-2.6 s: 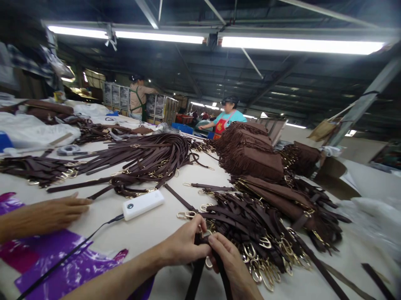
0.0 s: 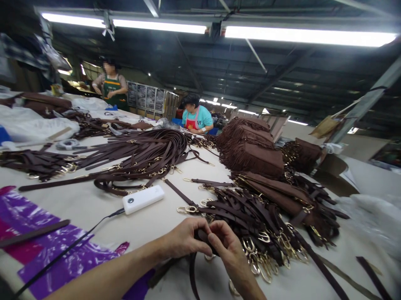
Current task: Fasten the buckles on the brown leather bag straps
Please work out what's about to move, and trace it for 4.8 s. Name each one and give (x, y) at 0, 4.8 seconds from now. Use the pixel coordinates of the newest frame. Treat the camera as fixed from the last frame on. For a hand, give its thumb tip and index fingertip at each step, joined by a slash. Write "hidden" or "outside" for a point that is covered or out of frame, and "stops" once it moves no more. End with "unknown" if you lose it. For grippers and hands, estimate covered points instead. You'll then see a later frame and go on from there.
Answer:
long brown leather strap: (204, 239) (223, 207)
short brown buckle strap with gold clasp: (168, 267) (132, 234)
left hand: (213, 259)/(209, 240) (205, 258)/(196, 263)
right hand: (211, 232)/(209, 231) (229, 209)/(222, 207)

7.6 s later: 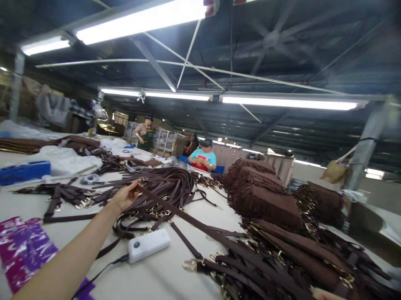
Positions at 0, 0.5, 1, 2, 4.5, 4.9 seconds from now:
long brown leather strap: (210, 232) (177, 233) hidden hidden hidden hidden
short brown buckle strap with gold clasp: (154, 197) (150, 208) hidden hidden hidden hidden
long brown leather strap: hidden hidden (210, 275) outside outside outside
left hand: (136, 185)/(139, 180) (138, 188)/(142, 188) (214, 234)/(216, 240) (182, 245)/(190, 246) outside outside

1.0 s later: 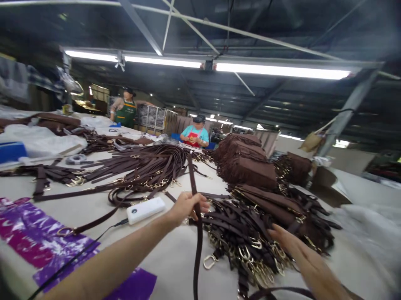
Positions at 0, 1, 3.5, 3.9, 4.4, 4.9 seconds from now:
long brown leather strap: (199, 225) (227, 266) (213, 250) (220, 270) (206, 272) (208, 274)
short brown buckle strap with gold clasp: hidden hidden (166, 238) (163, 240) (157, 244) (152, 247)
left hand: (202, 196)/(204, 201) (176, 208)/(182, 208) (214, 250)/(218, 250) (213, 253)/(213, 252) (215, 253)/(209, 252) (213, 251)/(209, 254)

